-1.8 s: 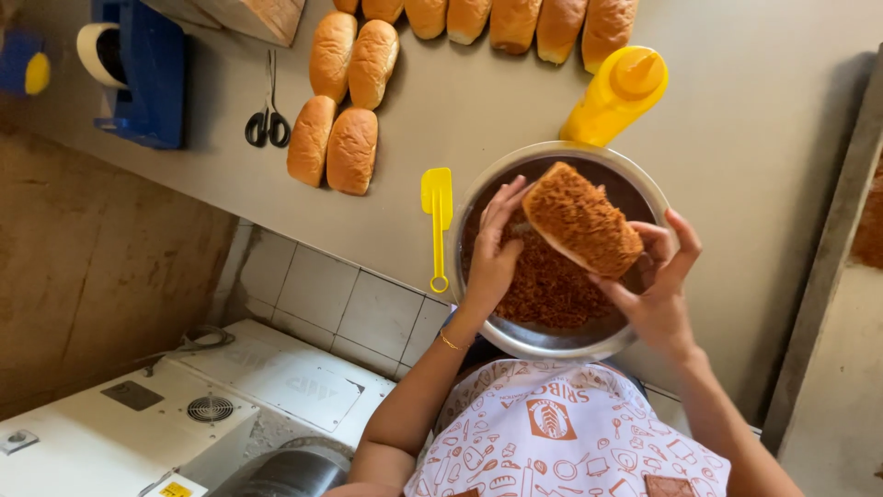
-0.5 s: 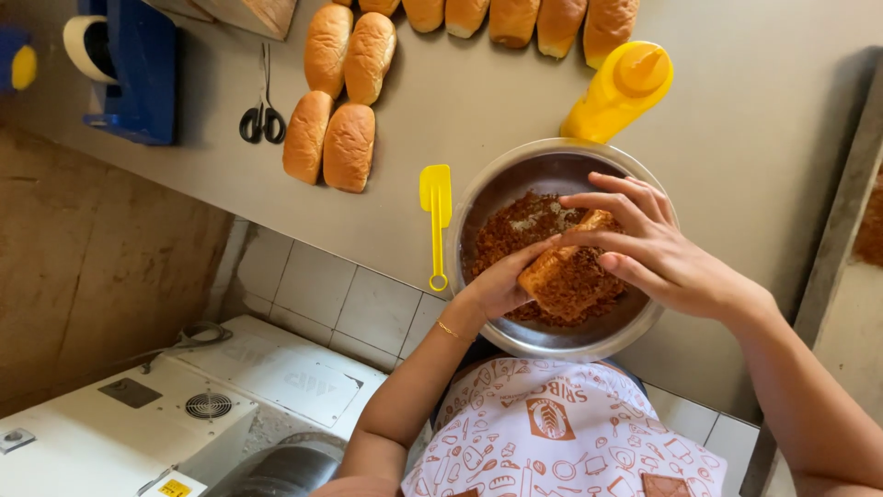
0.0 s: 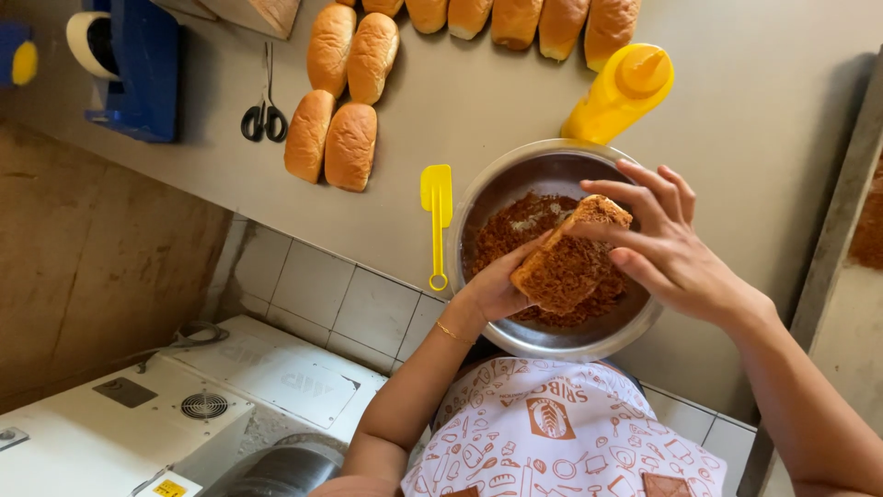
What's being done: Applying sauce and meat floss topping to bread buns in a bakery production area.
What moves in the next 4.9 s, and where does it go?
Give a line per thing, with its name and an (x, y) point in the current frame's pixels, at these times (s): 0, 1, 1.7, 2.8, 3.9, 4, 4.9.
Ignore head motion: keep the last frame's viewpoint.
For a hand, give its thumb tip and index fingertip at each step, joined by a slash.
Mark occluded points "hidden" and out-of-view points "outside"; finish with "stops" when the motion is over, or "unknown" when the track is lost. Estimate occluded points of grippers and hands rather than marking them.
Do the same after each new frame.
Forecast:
floss-coated bun: (570, 254) (577, 221) (590, 232) outside outside outside outside
left hand: (540, 242)/(571, 239) (567, 268)/(546, 211) (551, 235)/(548, 199) (873, 360)/outside (882, 322)/outside outside outside
right hand: (612, 254)/(573, 232) (554, 301)/(661, 254) (568, 290)/(683, 259) (864, 398)/outside outside outside outside

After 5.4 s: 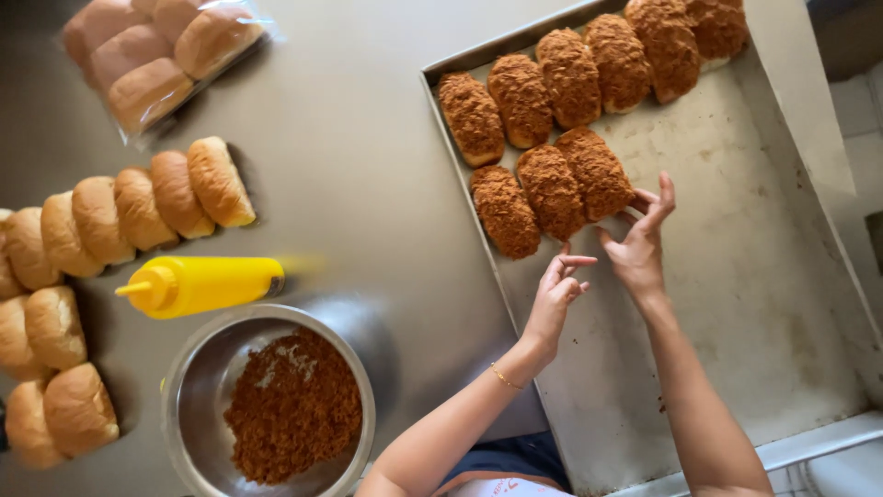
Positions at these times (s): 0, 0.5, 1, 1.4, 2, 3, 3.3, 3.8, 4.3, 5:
floss-coated bun: (596, 174) (511, 189) hidden hidden hidden hidden hidden hidden hidden hidden
yellow squeeze bottle: (204, 284) (204, 284) (204, 284) (204, 284) (203, 278) (177, 337) (121, 359) outside (11, 382) (67, 401)
left hand: (577, 291)/(593, 265) (337, 407)/(338, 372) (286, 444)/(233, 422) outside outside (45, 493)/(23, 468) (52, 492)/(32, 464) (120, 478)/(47, 438) (110, 472)/(45, 436) (94, 477)/(41, 440)
right hand: (594, 233)/(671, 177) (404, 359)/(388, 339) (342, 425)/(308, 399) (291, 283)/(250, 295) (225, 252)/(237, 213) (207, 349)/(194, 323) (166, 366)/(159, 352) (32, 394)/(7, 382) (56, 367)/(50, 352) (96, 401)/(112, 367)

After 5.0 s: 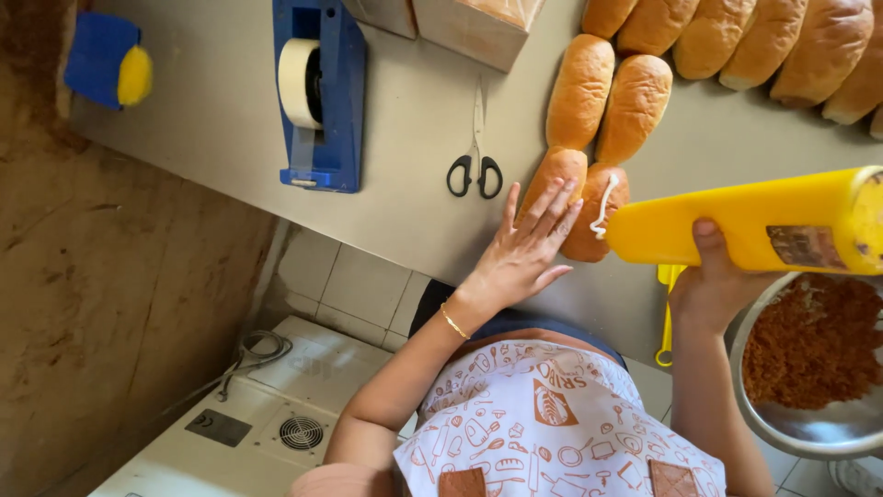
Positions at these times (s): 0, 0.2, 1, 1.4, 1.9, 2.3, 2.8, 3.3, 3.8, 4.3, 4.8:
yellow squeeze bottle: (749, 225) (784, 238) (802, 80) (815, 104) (837, 146) (736, 36) (715, 20) (722, 86) (724, 135) (690, 145) (678, 189)
left hand: (568, 266)/(577, 199) (569, 269)/(580, 198) (594, 226)/(606, 172) (596, 224)/(607, 165) (573, 216)/(586, 161) (541, 224)/(540, 164) (539, 223)/(532, 165) (542, 217)/(534, 157) (540, 270)/(502, 188) (516, 253)/(494, 185) (498, 249)/(484, 179)
right hand: (709, 227)/(793, 220) (754, 240)/(812, 213) (742, 84)/(831, 82) (753, 113)/(834, 104) (785, 154)/(847, 145) (680, 50)/(751, 39) (669, 39)/(739, 23) (686, 100)/(749, 89) (695, 152)/(749, 125) (658, 159)/(726, 145) (672, 197)/(715, 179)

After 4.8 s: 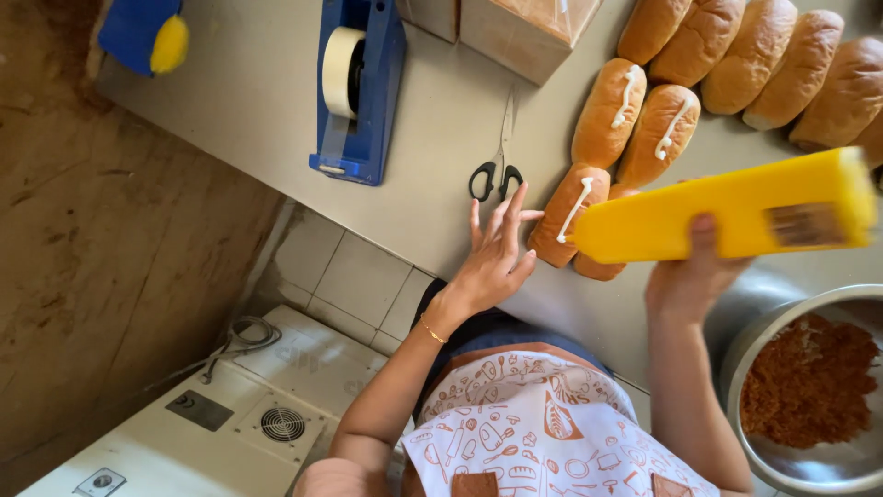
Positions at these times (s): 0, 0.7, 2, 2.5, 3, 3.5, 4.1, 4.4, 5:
yellow squeeze bottle: (724, 211) outside outside stops
yellow plastic spatula: (707, 358) (707, 358) (707, 358) (707, 358) (707, 358) (676, 332) (708, 327) (777, 406) (816, 491)
golden oblong bun: (602, 251) (602, 251) (602, 251) (688, 251) (647, 289) (625, 296) (629, 329) (649, 370) (673, 476)
left hand: (528, 256)/(523, 186) (558, 309)/(583, 292) (542, 297)/(539, 256) (569, 262)/(560, 236) (521, 237)/(569, 229) (498, 242)/(556, 241) (511, 254)/(547, 246) (530, 266)/(567, 252) (539, 301)/(557, 256)
right hand: (708, 220)/(750, 206) outside (562, 256)/(641, 215) (591, 264)/(674, 236) (630, 352)/(659, 309) (615, 334)/(641, 321) (657, 315)/(662, 311) (700, 313)/(684, 294) (724, 347)/(682, 332)

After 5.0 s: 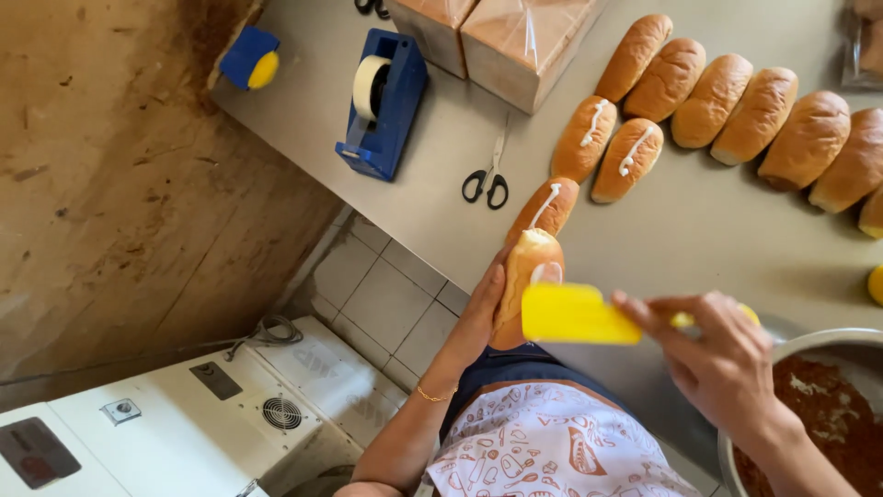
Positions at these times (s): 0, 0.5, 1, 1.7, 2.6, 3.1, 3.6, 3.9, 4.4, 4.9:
yellow plastic spatula: (635, 316) (608, 302) (576, 331) (599, 305) (578, 336) (587, 336) (603, 281) (573, 320) (628, 295) (589, 322)
golden oblong bun: (526, 289) (517, 290) (511, 261) (520, 285) (511, 278) (515, 274) (518, 278) (523, 268) (515, 279) (517, 282)
left hand: (500, 268)/(525, 243) (481, 268)/(518, 266) (475, 237)/(516, 235) (496, 255)/(529, 243) (483, 252)/(516, 249) (487, 246)/(521, 242) (491, 248)/(528, 253) (496, 240)/(534, 244) (495, 247)/(532, 258) (498, 247)/(536, 259)
right hand: (663, 330)/(617, 301) (643, 311)/(604, 284) (608, 330)/(573, 314) (630, 309)/(603, 290) (615, 335)/(575, 317) (623, 332)/(586, 316) (633, 295)/(601, 270) (614, 323)/(574, 303) (632, 281)/(634, 277) (607, 299)/(585, 293)

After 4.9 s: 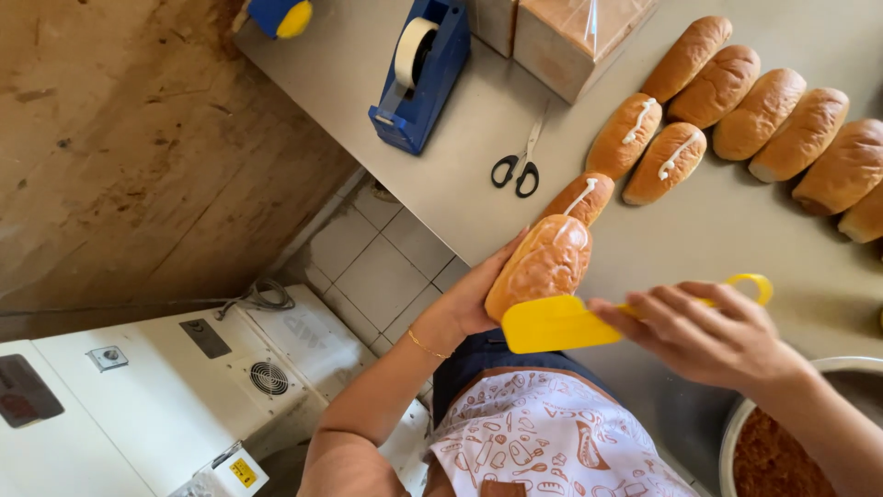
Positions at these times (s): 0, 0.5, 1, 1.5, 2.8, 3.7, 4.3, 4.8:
yellow plastic spatula: (632, 313) (630, 316) (620, 317) (666, 297) (683, 261) stops
steel bowl of meat floss: (828, 446) (828, 446) (828, 446) (828, 446) (787, 390) (717, 349) stops
golden oblong bun: (539, 271) (544, 278) (554, 282) (532, 297) (535, 304) (560, 320) (626, 329) (654, 344)
left hand: (526, 232)/(561, 250) (536, 245)/(570, 265) (545, 245)/(576, 268) (526, 253)/(553, 274) (534, 283)/(557, 267) (526, 298)/(573, 296) (585, 299)/(622, 298) (629, 313)/(648, 309)
right hand: (634, 297)/(615, 288) (626, 301)/(624, 299) (630, 312)/(591, 296) (661, 287)/(667, 276) (879, 413)/outside (613, 356)/(603, 315) (701, 360)/(699, 335) (714, 368)/(696, 334)

